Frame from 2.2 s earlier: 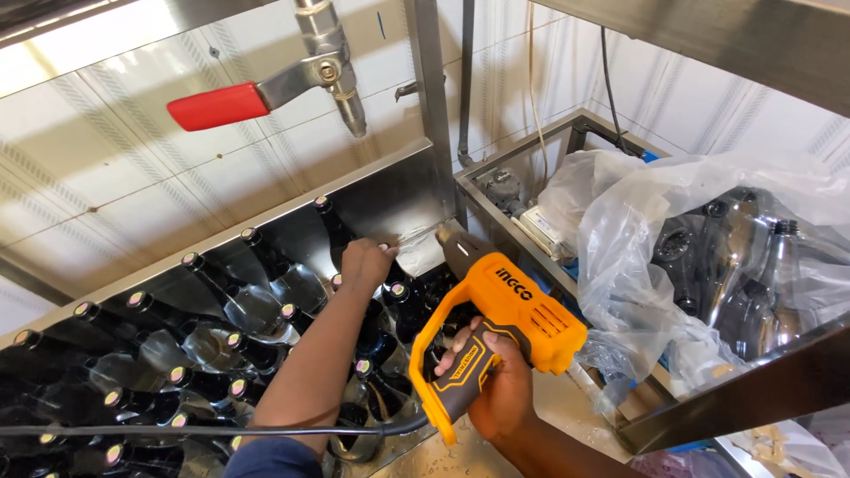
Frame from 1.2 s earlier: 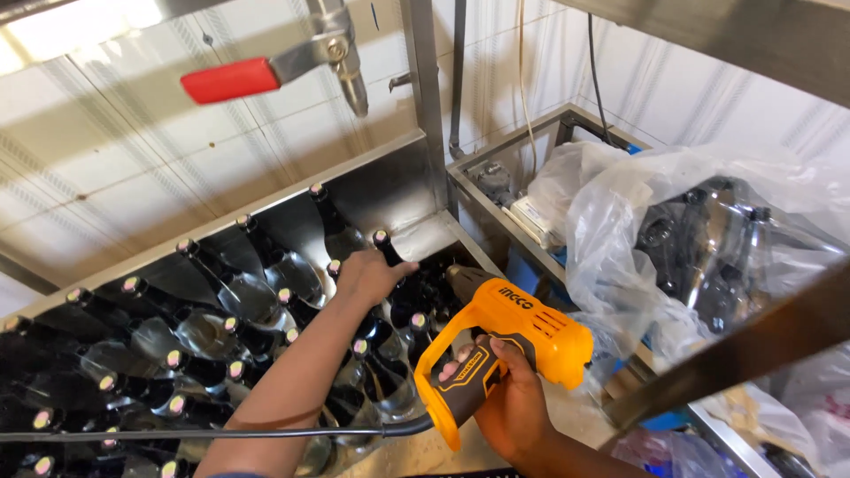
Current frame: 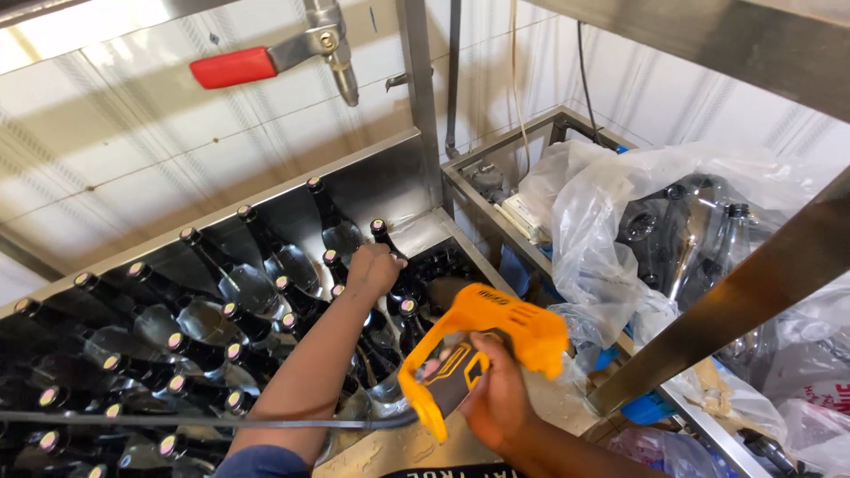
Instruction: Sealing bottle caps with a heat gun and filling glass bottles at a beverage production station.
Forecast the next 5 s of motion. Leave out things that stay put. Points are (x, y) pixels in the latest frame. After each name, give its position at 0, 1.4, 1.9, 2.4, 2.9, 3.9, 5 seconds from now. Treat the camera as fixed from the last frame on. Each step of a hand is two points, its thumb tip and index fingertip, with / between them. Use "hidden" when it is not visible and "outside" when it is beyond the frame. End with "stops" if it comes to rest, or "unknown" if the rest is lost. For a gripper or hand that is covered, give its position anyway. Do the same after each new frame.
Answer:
orange heat gun: (489, 335) (489, 325) (495, 331) (481, 334) (529, 408) (516, 448) (492, 461)
left hand: (406, 259)/(390, 270) (402, 241)/(380, 267) (367, 271)/(407, 269) (360, 257)/(370, 243) (412, 313)/(412, 324) (430, 311)/(418, 320) (375, 334)/(353, 322)
right hand: (473, 333)/(457, 340) (473, 326)/(458, 336) (478, 339)/(462, 346) (475, 345)/(452, 352) (512, 415)/(487, 411) (485, 441)/(456, 456) (464, 465)/(450, 464)

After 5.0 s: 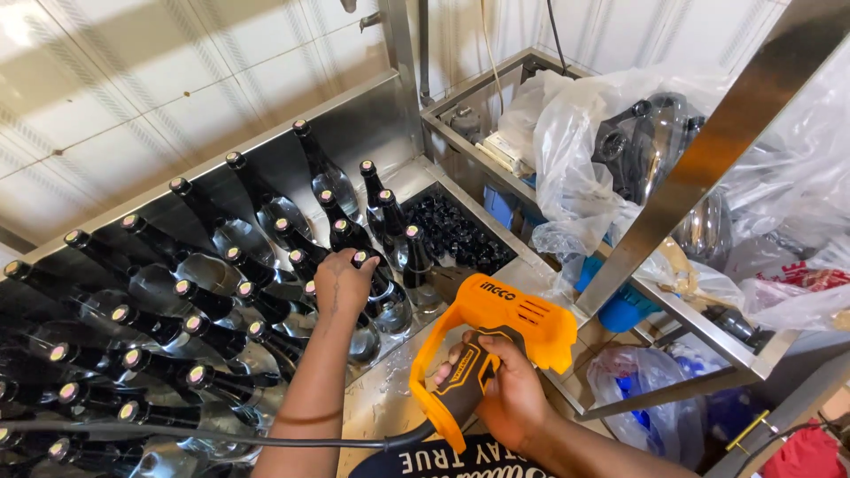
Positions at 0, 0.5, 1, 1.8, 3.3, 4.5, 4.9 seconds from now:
orange heat gun: (502, 329) (494, 324) (490, 323) (499, 310) (484, 280) (525, 258) (456, 276)
left hand: (377, 257)/(352, 250) (344, 273)/(390, 248) (355, 244)/(349, 240) (336, 265)/(353, 230) (304, 247)/(315, 232) (150, 235)/(164, 252) (154, 251)/(212, 267)
right hand: (478, 336)/(464, 339) (472, 340)/(463, 348) (468, 338)/(460, 343) (482, 340)/(470, 346) (474, 321)/(455, 315) (503, 293)/(487, 285) (440, 299)/(429, 306)

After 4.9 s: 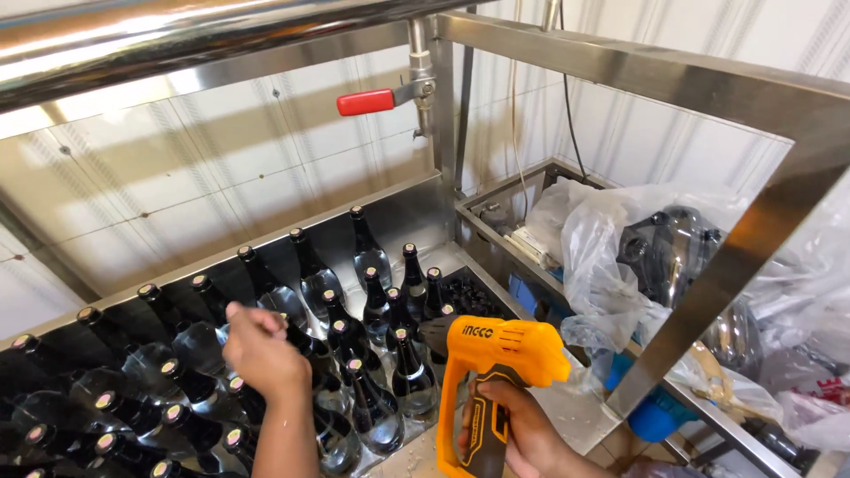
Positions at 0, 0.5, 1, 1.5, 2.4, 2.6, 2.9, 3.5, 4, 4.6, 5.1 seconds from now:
orange heat gun: (497, 361) (514, 311) (513, 305) (529, 312) (547, 323) (576, 324) (570, 345) (585, 358) (582, 380) (552, 449) (333, 435)
left hand: (232, 312)/(277, 332) (382, 270)/(367, 272) (382, 304)/(358, 274) (343, 280)/(321, 287) (301, 355)/(304, 357) (336, 308)/(330, 314) (463, 304)/(443, 289) (443, 350)/(438, 336) (432, 471)/(422, 412) outside/(342, 467) outside
right hand: (481, 384)/(468, 390) (499, 337)/(482, 335) (500, 336)/(486, 333) (513, 349)/(495, 341) (533, 365)/(516, 354) (552, 357)/(535, 349) (548, 368)/(533, 361) (565, 399)/(541, 381) (563, 473)/(538, 402) outside outside

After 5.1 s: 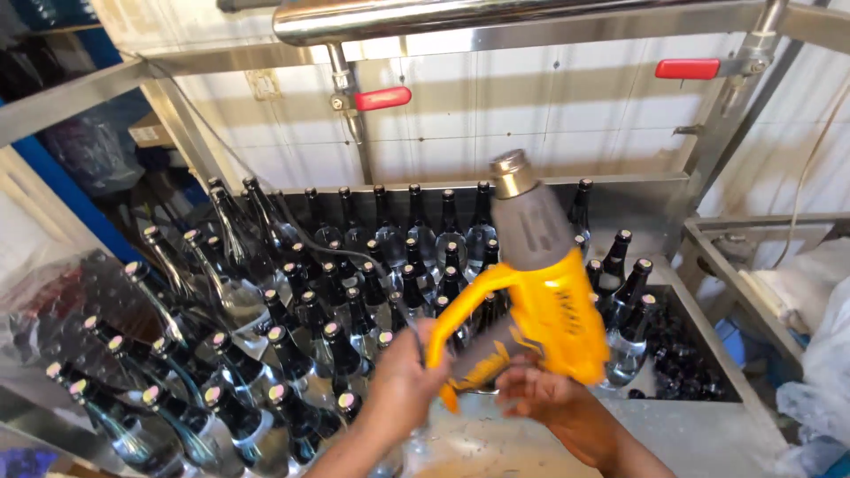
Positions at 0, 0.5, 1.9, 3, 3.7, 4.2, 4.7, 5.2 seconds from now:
orange heat gun: (538, 308) (385, 267) (377, 252) (389, 256) (398, 255) (397, 262) stops
filled bottle with black neck seal: (627, 348) (627, 348) (627, 348) (627, 348) (627, 348) (668, 342) (577, 413) (481, 438)
filled bottle with black neck seal: (543, 331) (543, 331) (543, 331) (543, 331) (543, 331) (543, 331) (513, 361) (468, 364)
left hand: (446, 356)/(449, 356) (334, 287)/(323, 292) (384, 256)/(365, 274) (389, 260)/(371, 267) (432, 250)/(402, 236) (554, 329)/(529, 307) (503, 327)/(498, 329) (453, 356)/(427, 335)
right hand: (516, 402)/(512, 363) (536, 385)/(530, 382) (494, 324)/(495, 325) (505, 361)/(507, 365) (672, 309)/(692, 304) (644, 313)/(647, 315) (562, 383)/(566, 383) (465, 436)/(472, 414)

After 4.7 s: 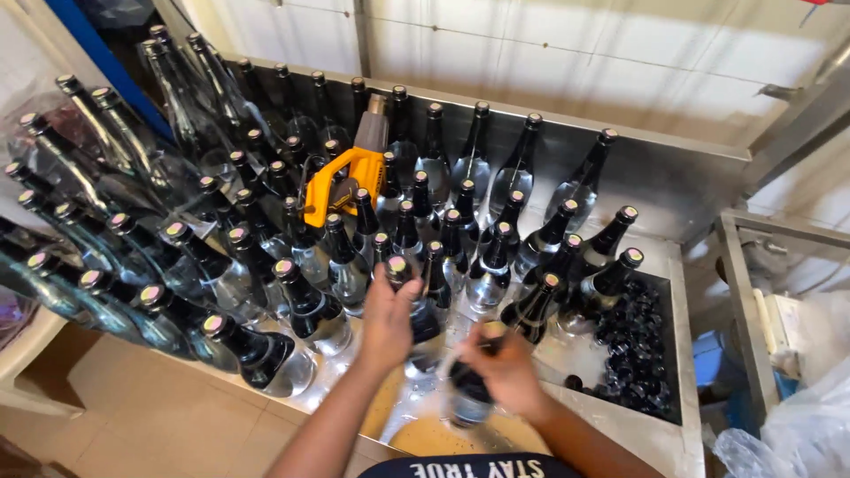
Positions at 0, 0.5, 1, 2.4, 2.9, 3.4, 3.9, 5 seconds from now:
filled bottle with black neck seal: (475, 380) (366, 376) (296, 382) (328, 392) hidden hidden hidden hidden
filled bottle with black neck seal: (414, 313) (369, 303) (361, 307) (361, 307) hidden hidden hidden hidden
filled bottle with black neck seal: (529, 316) (529, 316) (516, 313) (414, 330) (424, 333) (424, 333) hidden hidden
filled bottle with black neck seal: (600, 292) (600, 292) (600, 292) (600, 292) (581, 295) (527, 280) (527, 280) hidden
filled bottle with black neck seal: (599, 247) (599, 247) (599, 247) (599, 247) (599, 247) (599, 247) (572, 318) hidden
left hand: (414, 276)/(417, 275) (355, 290)/(340, 260) (311, 343)/(314, 348) (313, 335)/(319, 310) (369, 336)/(345, 301) (386, 350)/(376, 324) (372, 356)/(370, 334) outside
right hand: (463, 350)/(469, 350) (340, 372)/(359, 352) (500, 311)/(543, 302) (399, 312)/(406, 322) (567, 282)/(584, 276) (588, 243)/(625, 235) (554, 311)/(573, 304) outside

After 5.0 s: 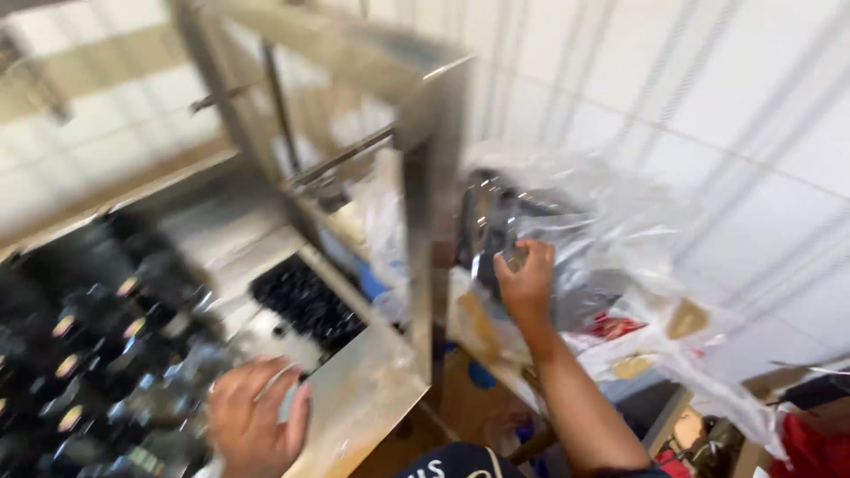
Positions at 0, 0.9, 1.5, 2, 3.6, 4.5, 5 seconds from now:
clear uncapped bottle: (502, 239) (251, 271) (152, 204) (135, 202) (116, 236) (157, 205) (129, 212)
clear uncapped bottle: hidden hidden hidden hidden (182, 287) (150, 278) (69, 286)
left hand: (307, 388)/(297, 371) outside (6, 162)/outside (153, 171)/(110, 171) outside/(84, 183) (119, 204)/(131, 191) (40, 210)/(41, 221)
right hand: (500, 256)/(519, 244) (259, 336)/(288, 245) (163, 274)/(188, 186) (133, 281)/(168, 182) (217, 401)/(185, 406) (82, 195)/(111, 169) (61, 189)/(96, 174)

